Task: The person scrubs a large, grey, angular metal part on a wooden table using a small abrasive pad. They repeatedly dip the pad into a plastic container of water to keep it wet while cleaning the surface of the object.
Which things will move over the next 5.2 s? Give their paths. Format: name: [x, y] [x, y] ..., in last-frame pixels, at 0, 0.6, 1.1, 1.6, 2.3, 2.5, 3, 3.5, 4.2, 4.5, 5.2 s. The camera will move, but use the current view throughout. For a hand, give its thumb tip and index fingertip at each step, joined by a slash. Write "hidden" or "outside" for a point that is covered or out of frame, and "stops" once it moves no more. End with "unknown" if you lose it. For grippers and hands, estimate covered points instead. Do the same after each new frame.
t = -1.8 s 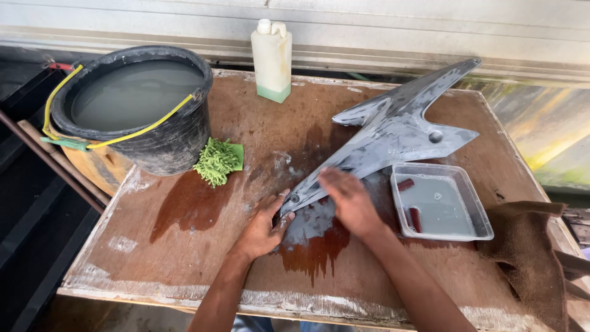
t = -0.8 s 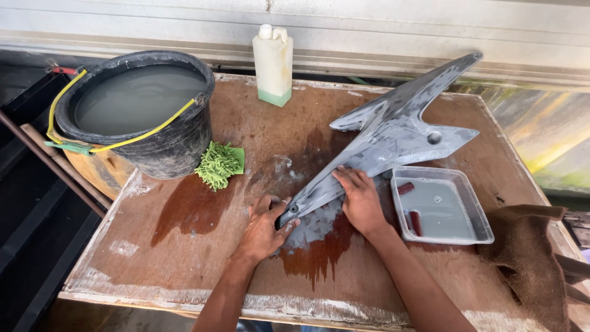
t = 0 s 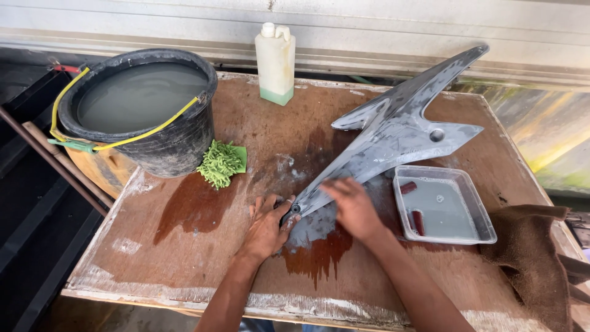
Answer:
left hand: [296, 218]/[293, 199] [294, 223]/[292, 202] [296, 222]/[291, 205] [294, 224]/[291, 205] [294, 224]/[295, 203] [291, 224]/[294, 205] [293, 225]/[298, 207] [292, 225]/[299, 210] [291, 224]/[298, 207] stops
right hand: [340, 197]/[317, 187] [339, 188]/[319, 178] [337, 185]/[317, 180] [323, 201]/[303, 195] [349, 191]/[328, 180] [323, 216]/[299, 211] [323, 226]/[296, 215] [328, 220]/[310, 219] [351, 198]/[342, 199] [346, 202]/[330, 200] [325, 213]/[304, 206]

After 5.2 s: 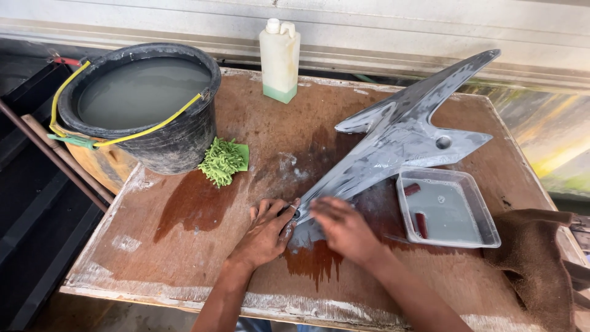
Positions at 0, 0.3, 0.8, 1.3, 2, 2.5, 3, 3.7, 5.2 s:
left hand: [291, 226]/[299, 206] [292, 225]/[299, 207] [292, 228]/[298, 213] [292, 228]/[297, 215] [294, 228]/[298, 213] [294, 225]/[295, 204] [298, 226]/[293, 204] [306, 224]/[297, 202] [297, 227]/[293, 205]
right hand: [327, 216]/[306, 209] [351, 191]/[332, 178] [330, 209]/[311, 199] [323, 220]/[298, 214] [348, 196]/[326, 184] [332, 208]/[310, 201] [329, 212]/[313, 209] [338, 199]/[325, 194] [343, 198]/[326, 185]

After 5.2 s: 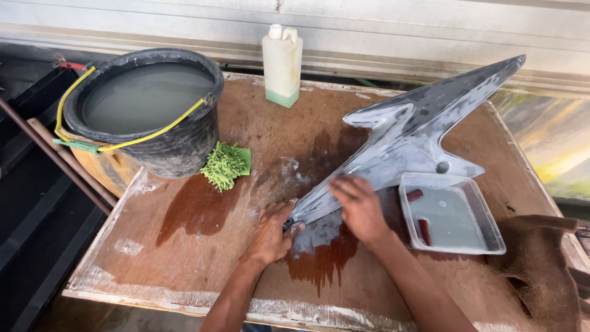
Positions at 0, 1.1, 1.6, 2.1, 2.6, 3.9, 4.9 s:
right hand: [345, 198]/[328, 185] [358, 188]/[341, 168] [349, 188]/[334, 173] [335, 195]/[321, 183] [324, 206]/[306, 194] [338, 203]/[321, 188] [322, 207]/[301, 196]

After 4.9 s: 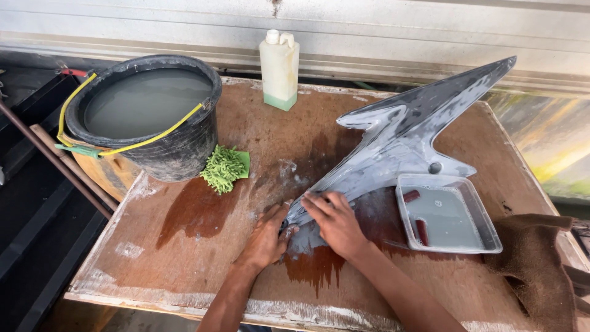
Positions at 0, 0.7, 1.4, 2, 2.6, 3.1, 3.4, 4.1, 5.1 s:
right hand: [320, 212]/[299, 201] [349, 195]/[328, 182] [338, 202]/[318, 190] [335, 201]/[317, 185] [332, 207]/[311, 194] [335, 209]/[315, 189] [324, 213]/[303, 196] [351, 189]/[335, 171] [339, 198]/[320, 185]

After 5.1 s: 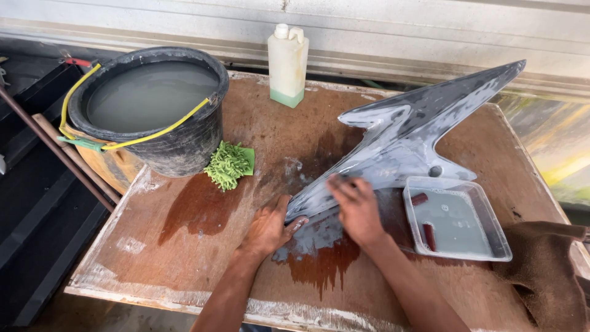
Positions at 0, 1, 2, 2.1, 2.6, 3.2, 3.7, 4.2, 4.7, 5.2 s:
small abrasive pad: hidden hidden hidden hidden [358, 171] [346, 173] [345, 171] [339, 178] [340, 174] [337, 173]
right hand: [344, 198]/[325, 183] [344, 192]/[327, 182] [349, 186]/[334, 178] [325, 201]/[309, 196] [357, 174]/[356, 170] [346, 178]/[346, 178] [344, 177]/[346, 178] [343, 193]/[335, 181] [343, 182]/[342, 169] [341, 185]/[337, 180]

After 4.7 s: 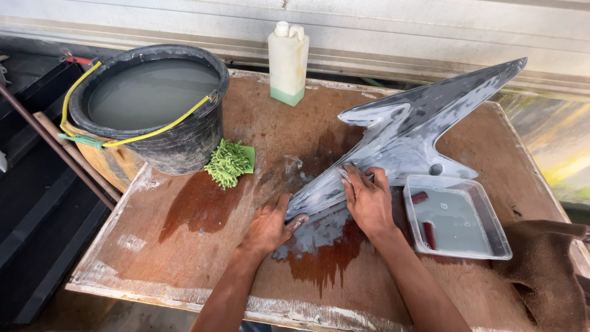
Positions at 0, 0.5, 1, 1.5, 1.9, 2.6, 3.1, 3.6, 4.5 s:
small abrasive pad: [343, 172] [340, 170] [335, 178] [312, 192] hidden hidden hidden hidden hidden
right hand: [346, 179]/[345, 167] [344, 183]/[340, 178] [340, 187]/[336, 180] [319, 204]/[306, 196] [330, 190]/[327, 181] [327, 200]/[312, 191] [326, 202]/[313, 194] [335, 200]/[320, 189] [342, 189]/[329, 180]

